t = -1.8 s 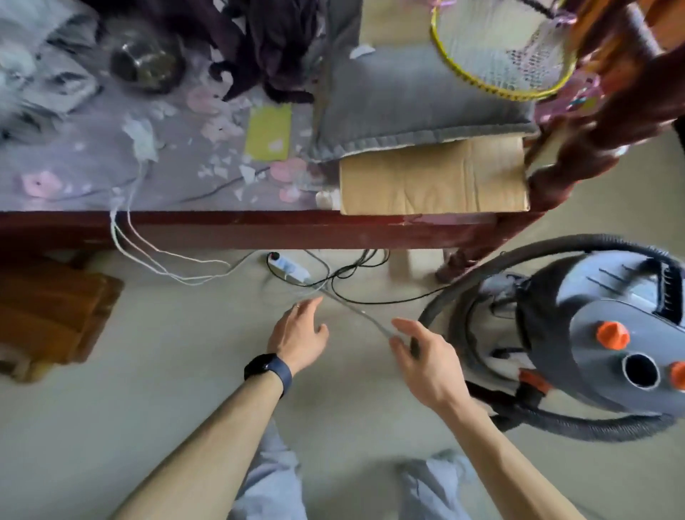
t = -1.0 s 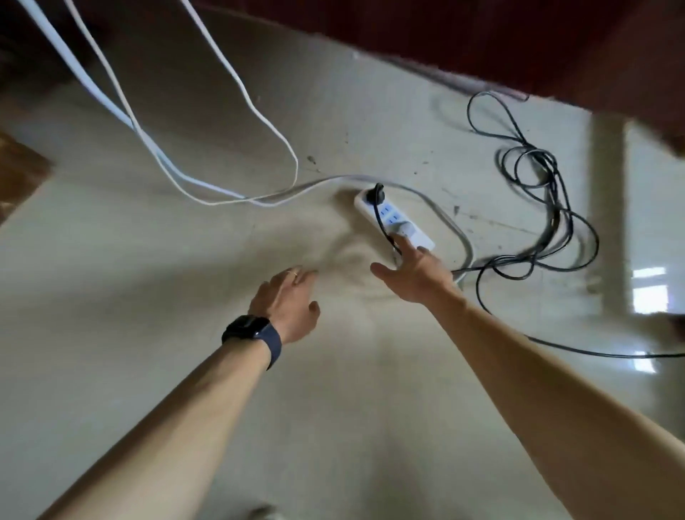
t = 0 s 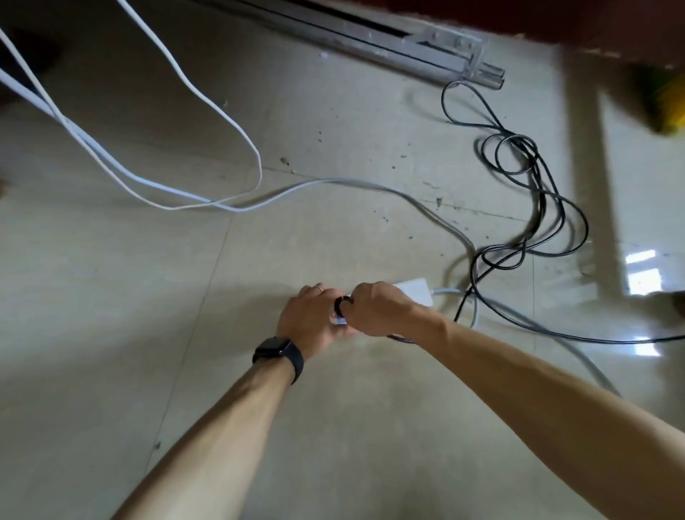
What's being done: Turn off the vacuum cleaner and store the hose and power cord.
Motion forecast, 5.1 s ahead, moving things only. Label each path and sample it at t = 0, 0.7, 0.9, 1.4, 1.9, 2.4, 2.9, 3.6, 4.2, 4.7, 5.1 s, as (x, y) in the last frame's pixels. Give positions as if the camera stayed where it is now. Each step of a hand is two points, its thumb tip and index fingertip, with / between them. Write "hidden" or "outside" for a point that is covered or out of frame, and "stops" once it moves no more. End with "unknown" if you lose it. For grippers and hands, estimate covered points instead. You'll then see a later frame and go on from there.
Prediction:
white power strip: (385, 300) (366, 288) stops
black power cord with plug: (519, 214) outside hidden hidden hidden hidden hidden hidden hidden hidden hidden

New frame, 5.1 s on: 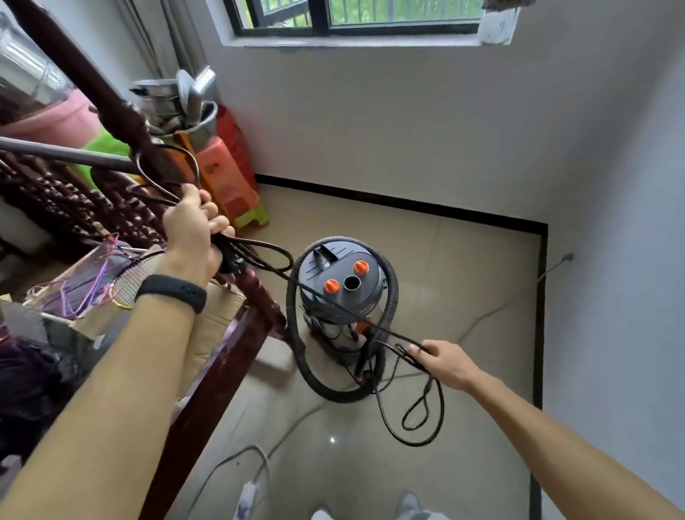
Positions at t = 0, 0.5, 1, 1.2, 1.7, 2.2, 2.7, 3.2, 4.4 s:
black power cord with plug: (321, 300) (393, 310) (408, 300) (406, 301) (318, 292) (318, 300) (345, 269) (313, 183) (364, 225)
left hand: (191, 185)/(207, 201) (414, 297)/(403, 301) (426, 312)/(412, 317) (375, 318)/(375, 309) (287, 292)/(285, 283) (285, 285)/(290, 288) (349, 243)/(365, 245) (322, 156)/(319, 169) (367, 212)/(373, 214)
right hand: (408, 345)/(428, 365) (405, 220)/(400, 254) (435, 232)/(436, 242) (450, 230)/(449, 239) (480, 279)/(468, 285) (454, 257)/(451, 262) (368, 261)/(360, 252) (342, 280)/(347, 268) (371, 205)/(377, 213)

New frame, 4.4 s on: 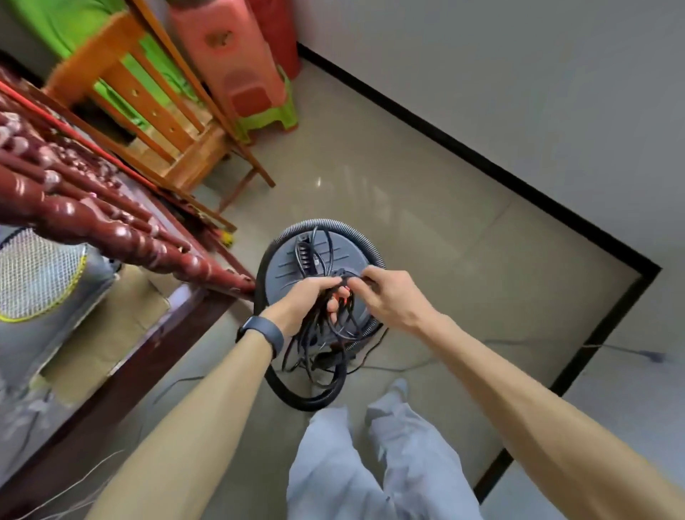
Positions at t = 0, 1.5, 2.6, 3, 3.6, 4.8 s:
black power cord with plug: (324, 311) (322, 271) (337, 161) (329, 117) (293, 73) (267, 49)
grey canister vacuum cleaner with hose: (319, 300) (320, 288) (334, 185) (330, 141) (292, 94) (268, 58)
left hand: (345, 281)/(349, 294) (320, 264)/(299, 263) (333, 153)/(308, 161) (327, 113)/(304, 120) (288, 68)/(269, 76) (265, 43)/(240, 54)
right hand: (349, 280)/(359, 290) (335, 277)/(357, 265) (350, 159)/(359, 153) (344, 113)/(352, 109) (303, 68)/(313, 68) (272, 49)/(293, 47)

